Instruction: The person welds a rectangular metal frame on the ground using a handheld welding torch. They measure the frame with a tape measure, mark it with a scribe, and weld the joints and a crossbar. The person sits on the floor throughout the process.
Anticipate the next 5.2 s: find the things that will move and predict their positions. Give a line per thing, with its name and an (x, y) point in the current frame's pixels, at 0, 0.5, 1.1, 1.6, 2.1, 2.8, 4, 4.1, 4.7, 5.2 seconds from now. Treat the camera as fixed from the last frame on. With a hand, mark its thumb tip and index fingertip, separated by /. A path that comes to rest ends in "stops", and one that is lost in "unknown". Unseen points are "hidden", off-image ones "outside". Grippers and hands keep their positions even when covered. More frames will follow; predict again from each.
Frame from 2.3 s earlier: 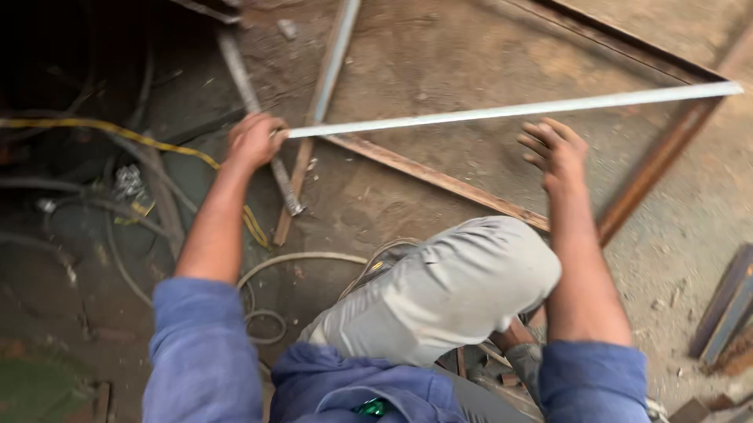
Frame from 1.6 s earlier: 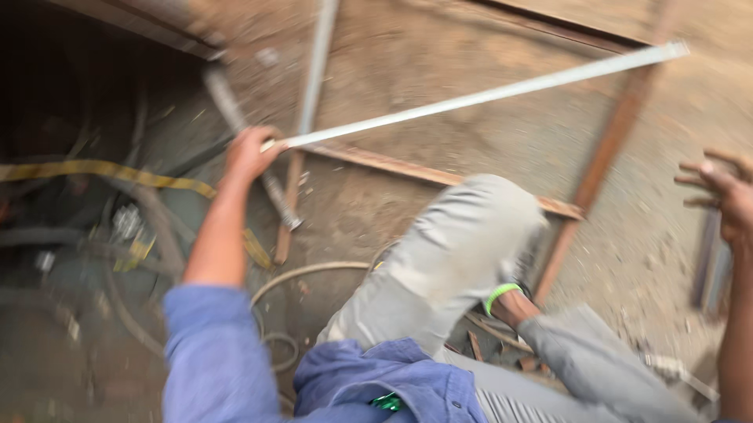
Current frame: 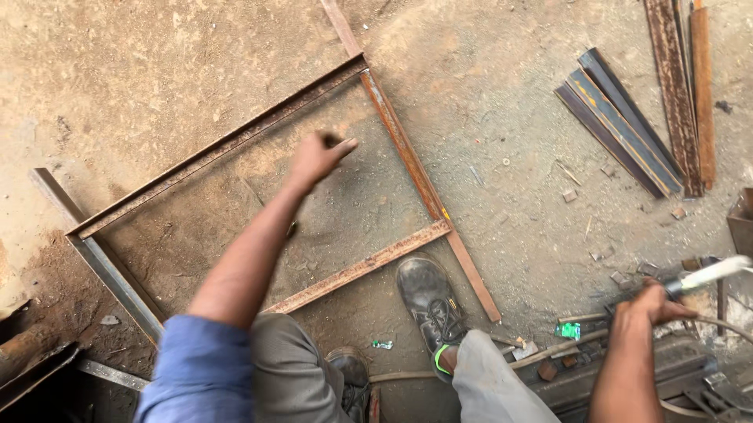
welding electrode holder: (675, 289) (712, 379) outside outside (586, 200) (467, 158) (464, 163) (464, 163) (464, 174) (484, 167)
left hand: (355, 146)/(340, 148) (389, 112)/(368, 120) (207, 112)/(196, 119) (283, 109)/(272, 109) (379, 123)/(355, 122) (385, 130)/(363, 130) (380, 128)/(363, 128) stops
right hand: (634, 268)/(691, 264) (710, 346)/outside unknown

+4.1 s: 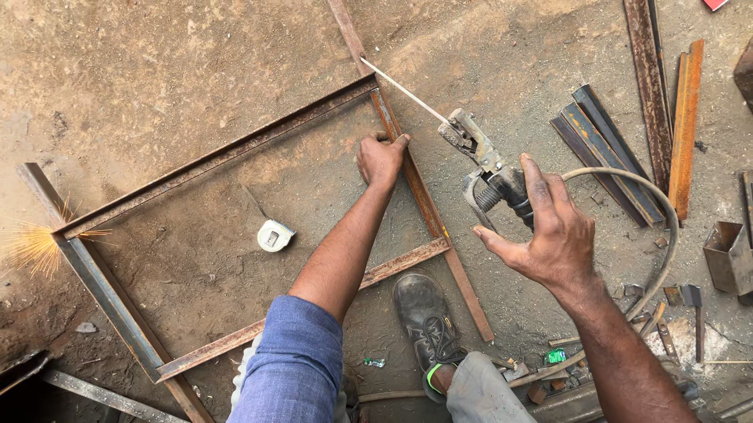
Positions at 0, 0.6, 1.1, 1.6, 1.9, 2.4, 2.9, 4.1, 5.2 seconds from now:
welding electrode holder: (495, 175) (493, 187) (513, 182) (513, 223) (511, 219) (511, 218) stops
right hand: (480, 233)/(527, 158) (477, 239)/(525, 168) (487, 236)/(539, 174) (488, 277)/(546, 214) (484, 272)/(540, 208) stops

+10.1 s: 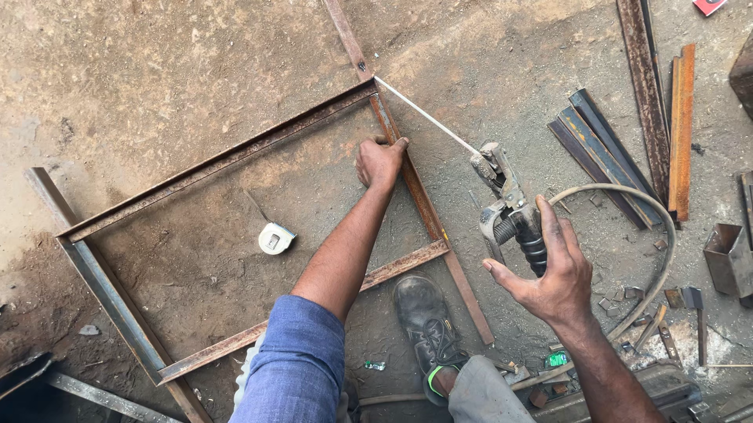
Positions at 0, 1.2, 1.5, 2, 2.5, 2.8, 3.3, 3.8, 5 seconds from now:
welding electrode holder: (515, 207) (504, 221) (501, 221) (524, 205) (511, 214) (512, 214) (510, 215) (509, 215) (519, 208)

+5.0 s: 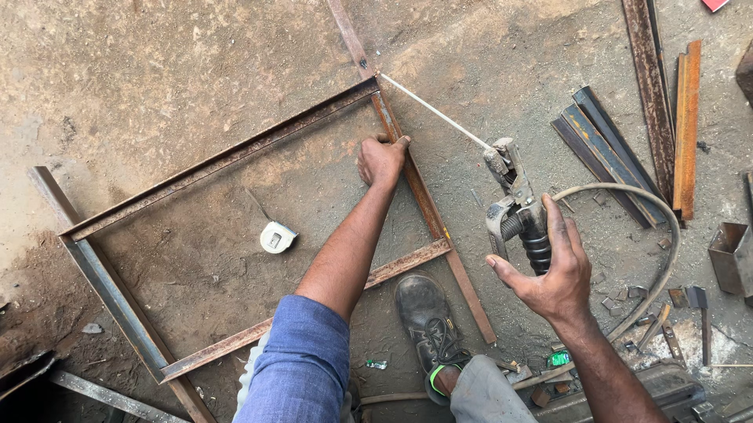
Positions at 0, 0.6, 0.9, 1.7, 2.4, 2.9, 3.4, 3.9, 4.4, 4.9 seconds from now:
welding electrode holder: (524, 204) (524, 206) (524, 205) (523, 209) (532, 219) (516, 198) (512, 175) (506, 194) stops
rectangular rusty metal frame: (262, 228) (262, 228) (262, 228) (262, 228) (262, 228) (262, 228) (262, 228) (283, 225) stops
left hand: (408, 143)/(387, 143) (410, 141)/(391, 141) (409, 140)/(390, 139) (408, 142)/(388, 141) (410, 143)/(391, 141) (410, 142)/(391, 141) (415, 147)/(396, 145) (328, 134)/(306, 118) (317, 138)/(309, 137) (329, 137)/(304, 135)
right hand: (491, 260)/(548, 197) (490, 263)/(548, 198) (490, 262)/(548, 197) (490, 266)/(548, 201) (512, 260)/(554, 208) (511, 222)/(539, 202) (527, 210)/(526, 172) (423, 205)/(441, 181) (422, 202)/(435, 183) (422, 201)/(435, 187)

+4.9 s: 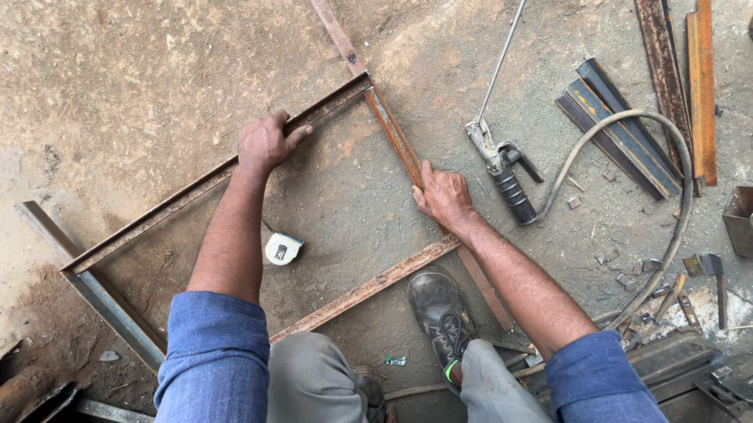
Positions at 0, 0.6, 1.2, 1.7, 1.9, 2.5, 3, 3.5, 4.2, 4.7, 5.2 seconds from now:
white tape measure: (282, 249) (282, 249) (282, 249) (282, 249) (282, 249) (282, 249) (282, 249) (282, 249) (315, 233) (517, 314) (509, 319)
welding electrode holder: (501, 170) (501, 170) (501, 170) (501, 170) (501, 170) (501, 170) (501, 170) (527, 160) (552, 194) stops
rectangular rusty metal frame: (273, 234) (276, 230) (273, 232) (276, 231) (277, 229) (281, 240) (334, 248) stops
left hand: (311, 132)/(285, 133) (307, 133)/(287, 130) (309, 127)/(284, 138) (309, 127)/(284, 135) (311, 127)/(285, 131) (300, 132)/(275, 122) (342, 169)/(322, 145) (380, 285)/(378, 263) (306, 251)/(322, 221) (517, 322)/(476, 267) (452, 226)/(451, 229)
right hand: (417, 187)/(429, 171) (417, 188)/(431, 165) (417, 190)/(429, 168) (417, 190)/(429, 170) (418, 190)/(430, 166) (451, 182)/(443, 182) (506, 259)/(501, 250) (530, 201)/(547, 179) (561, 267)/(584, 238) (489, 322)/(506, 288) (491, 312)/(507, 281)

